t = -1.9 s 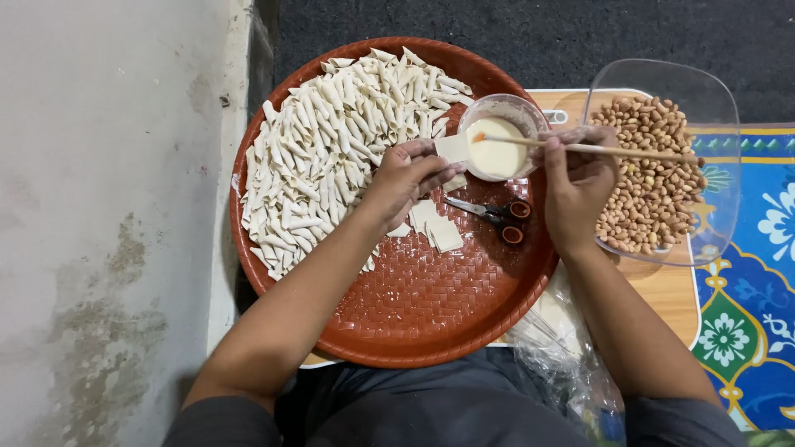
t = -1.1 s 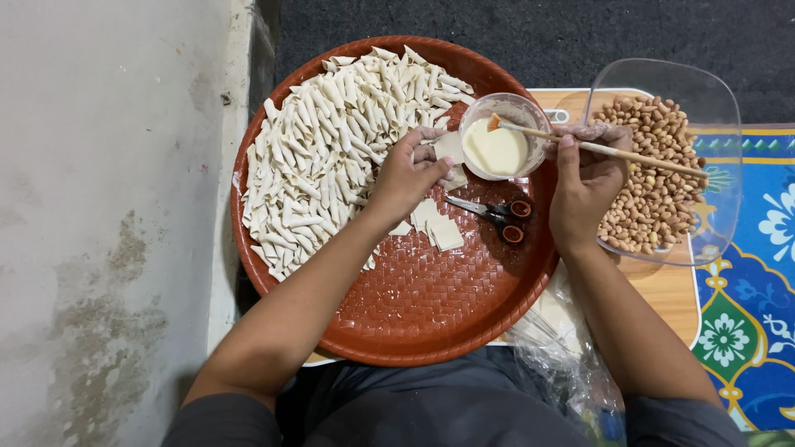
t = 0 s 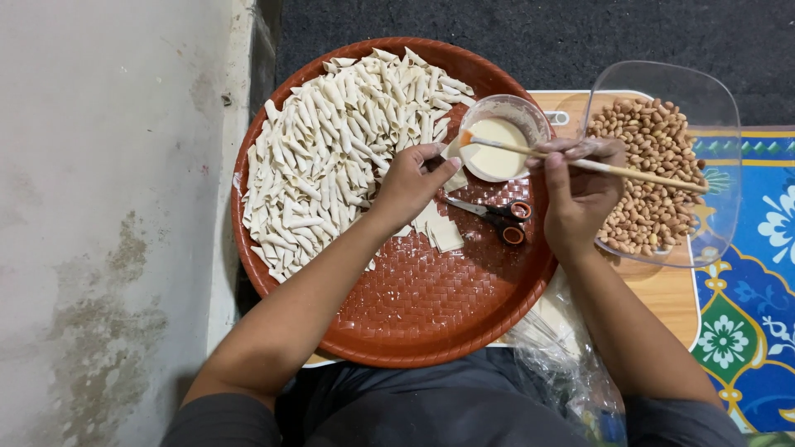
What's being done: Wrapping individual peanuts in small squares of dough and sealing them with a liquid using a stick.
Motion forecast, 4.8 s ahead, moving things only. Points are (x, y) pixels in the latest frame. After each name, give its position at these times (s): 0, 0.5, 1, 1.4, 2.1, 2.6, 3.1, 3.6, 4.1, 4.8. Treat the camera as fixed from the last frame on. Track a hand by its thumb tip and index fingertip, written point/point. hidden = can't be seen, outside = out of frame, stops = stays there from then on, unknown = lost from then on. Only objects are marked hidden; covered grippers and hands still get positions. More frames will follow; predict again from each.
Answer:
wooden brush with orange tip: (584, 163) (583, 170) (586, 160) (578, 170) (606, 169) (565, 116) stops
small dough square: (452, 149) (455, 151) (463, 151) (456, 150) (464, 153) (458, 150) (458, 150) (462, 151) (465, 155) (473, 163)
left hand: (460, 162)/(451, 161) (454, 158)/(451, 158) (453, 160)/(453, 152) (455, 162)/(452, 156) (458, 163)/(456, 156) (452, 166)/(445, 145) (453, 167)/(456, 151) (458, 168)/(457, 152) (460, 172)/(457, 151) (473, 180)/(472, 165)
right hand: (554, 148)/(574, 156) (552, 150)/(575, 156) (565, 142)/(583, 149) (547, 156)/(570, 159) (577, 145)/(601, 148) (594, 139)/(651, 88) (616, 200)/(611, 185) (599, 193)/(596, 186) (610, 152)/(609, 137) (487, 171)/(489, 169)

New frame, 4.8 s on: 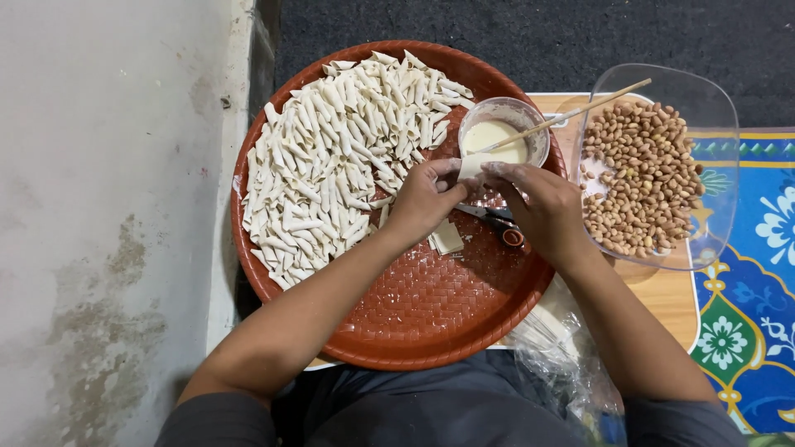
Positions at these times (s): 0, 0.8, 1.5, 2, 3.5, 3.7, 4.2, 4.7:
left hand: (475, 183)/(473, 168) (476, 183)/(475, 179) (474, 185)/(473, 172) (473, 186)/(473, 173) (466, 182)/(468, 177) (466, 180)/(468, 176) (477, 184)/(479, 182) (468, 184)/(476, 184)
right hand: (488, 175)/(490, 172) (488, 185)/(493, 173) (499, 181)/(499, 177) (503, 182)/(502, 181) (497, 187)/(494, 187) (496, 188)/(490, 186) (497, 188)/(490, 186) (500, 181)/(503, 185)

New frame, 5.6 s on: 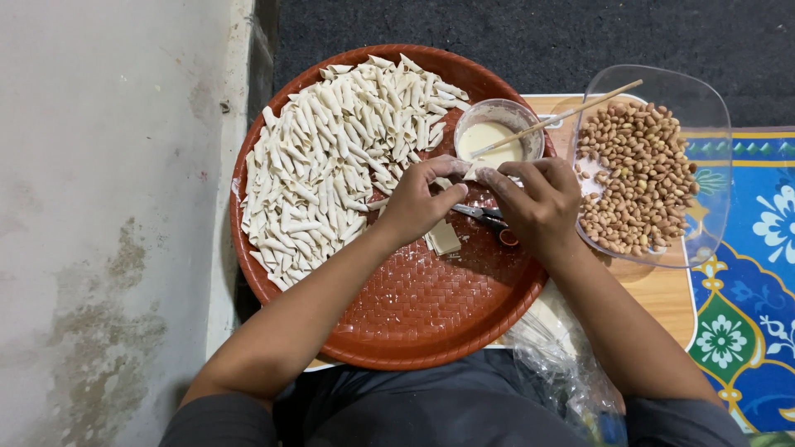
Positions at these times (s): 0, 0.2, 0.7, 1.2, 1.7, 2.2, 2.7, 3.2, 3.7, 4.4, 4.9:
small dough square: (473, 173) (474, 172) (477, 170) (476, 167) (479, 172) (483, 172) (478, 180) (475, 171) (465, 165) (453, 168) (410, 87)
left hand: (460, 188)/(467, 179) (465, 193)/(470, 181) (469, 191)/(470, 184) (469, 195)/(471, 181) (474, 195)/(481, 183) (471, 187)/(471, 165) (479, 188)/(466, 166) (478, 179)/(467, 162) (474, 178)/(462, 160) (464, 167)/(459, 167) (442, 105)/(426, 59)
right hand: (494, 172)/(494, 175) (494, 169)/(493, 174) (495, 165)/(496, 169) (501, 162)/(500, 170) (502, 162)/(507, 169) (498, 170)/(506, 169) (485, 185)/(496, 192) (500, 188)/(485, 181) (494, 185)/(480, 165) (540, 152)/(562, 116) (526, 155)/(549, 100)

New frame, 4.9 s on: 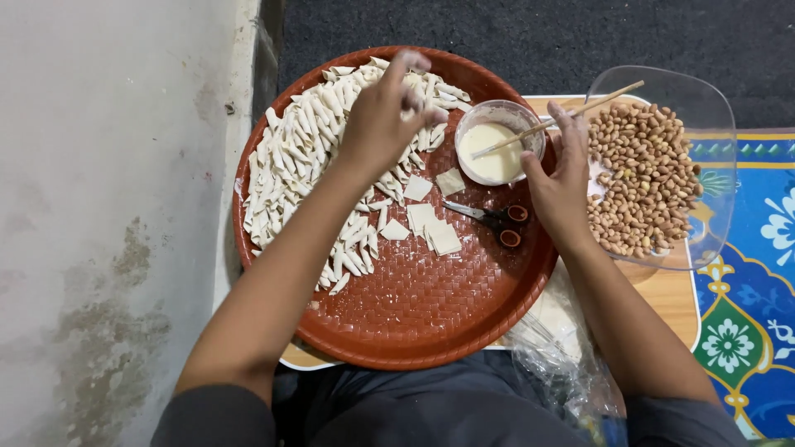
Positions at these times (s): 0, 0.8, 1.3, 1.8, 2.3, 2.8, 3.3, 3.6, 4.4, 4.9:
wooden brush with orange tip: (558, 119) (558, 119) (566, 120) (557, 138) (576, 145) (587, 165) (560, 190) (576, 203) (567, 212) (568, 216)
small dough square: (412, 89) (416, 72) (418, 60) stops
small dough square: (417, 187) (417, 187) (417, 187) (436, 171) (455, 154) (457, 148) (460, 148) (466, 147) stops
left hand: (443, 107)/(428, 62) (409, 63)/(435, 23) (433, 162)/(434, 143) (445, 188)/(439, 168) (450, 161)/(444, 151) (448, 154)/(448, 157) (462, 163)/(455, 154) (457, 159)/(448, 146) stops
right hand: (526, 156)/(549, 102) (526, 158)/(544, 109) (528, 142)/(538, 117) (527, 148)/(579, 129) (539, 143)/(542, 135) (562, 139)/(583, 151) (529, 167)/(552, 179) (545, 171)/(566, 185) (539, 182)/(558, 193) (541, 186)/(559, 196)

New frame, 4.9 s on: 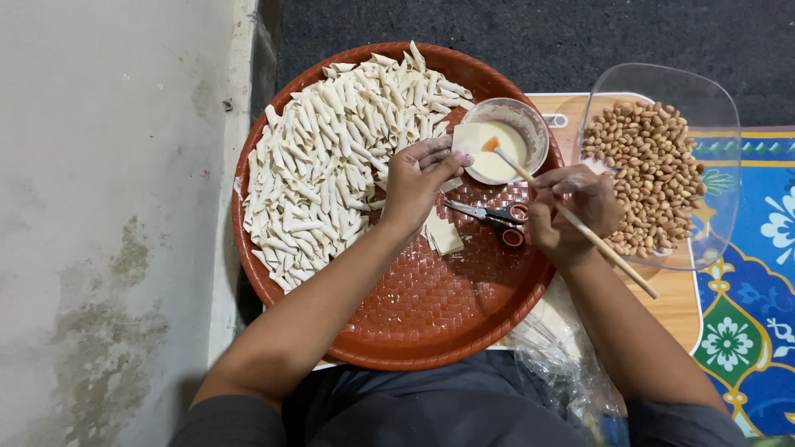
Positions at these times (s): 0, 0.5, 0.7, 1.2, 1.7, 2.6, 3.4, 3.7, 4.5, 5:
wooden brush with orange tip: (568, 215) (564, 211) (543, 205) (550, 214) (558, 134) (566, 121) stops
small dough square: (467, 138) (468, 140) (464, 143) (466, 139) (436, 129) (444, 138) (453, 137) (455, 137) (456, 140) (460, 142)
left hand: (457, 153)/(447, 141) (457, 154)/(448, 143) (462, 157)/(451, 143) (457, 157)/(448, 143) (430, 141)/(428, 135) (441, 152)/(436, 138) (451, 158)/(444, 143) (453, 159)/(445, 141) stops
right hand: (541, 184)/(559, 195) (536, 182)/(555, 195) (516, 180)/(536, 187) (520, 187)/(542, 188) (534, 144)/(600, 104) (645, 172)/(626, 167) (625, 165)/(623, 152) (625, 155)/(626, 139) (619, 169)/(614, 158) (596, 188)/(599, 185)

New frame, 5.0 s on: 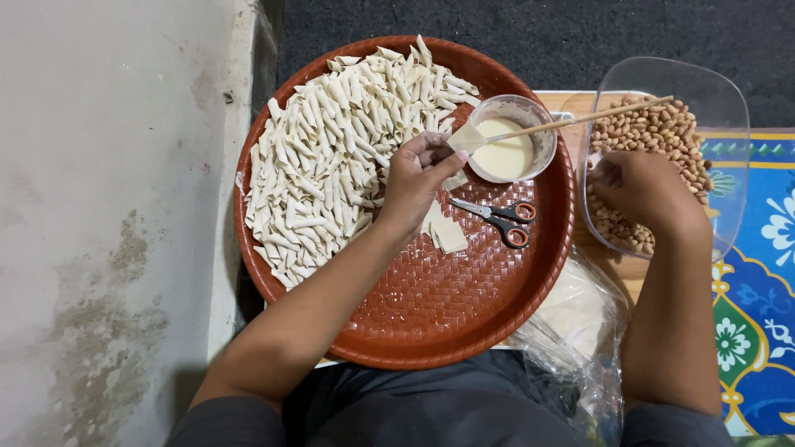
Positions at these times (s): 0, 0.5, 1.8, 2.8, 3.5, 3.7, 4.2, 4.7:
small dough square: (466, 139) (468, 142) (488, 162) (487, 164) (497, 165) (495, 164) (498, 165) (500, 173)
left hand: (462, 161)/(453, 140) (464, 164)/(457, 146) (484, 179)/(476, 162) (486, 192)/(484, 163) (486, 197)/(488, 164) (484, 195)/(488, 164) (489, 194)/(493, 167) (491, 198)/(494, 180)
right hand: (603, 187)/(605, 184) (613, 180)/(613, 170) (504, 172)/(503, 170) (512, 165)/(517, 169) (522, 159)/(526, 175) (519, 162)/(524, 175) (518, 162)/(521, 172) (517, 170)/(524, 173)

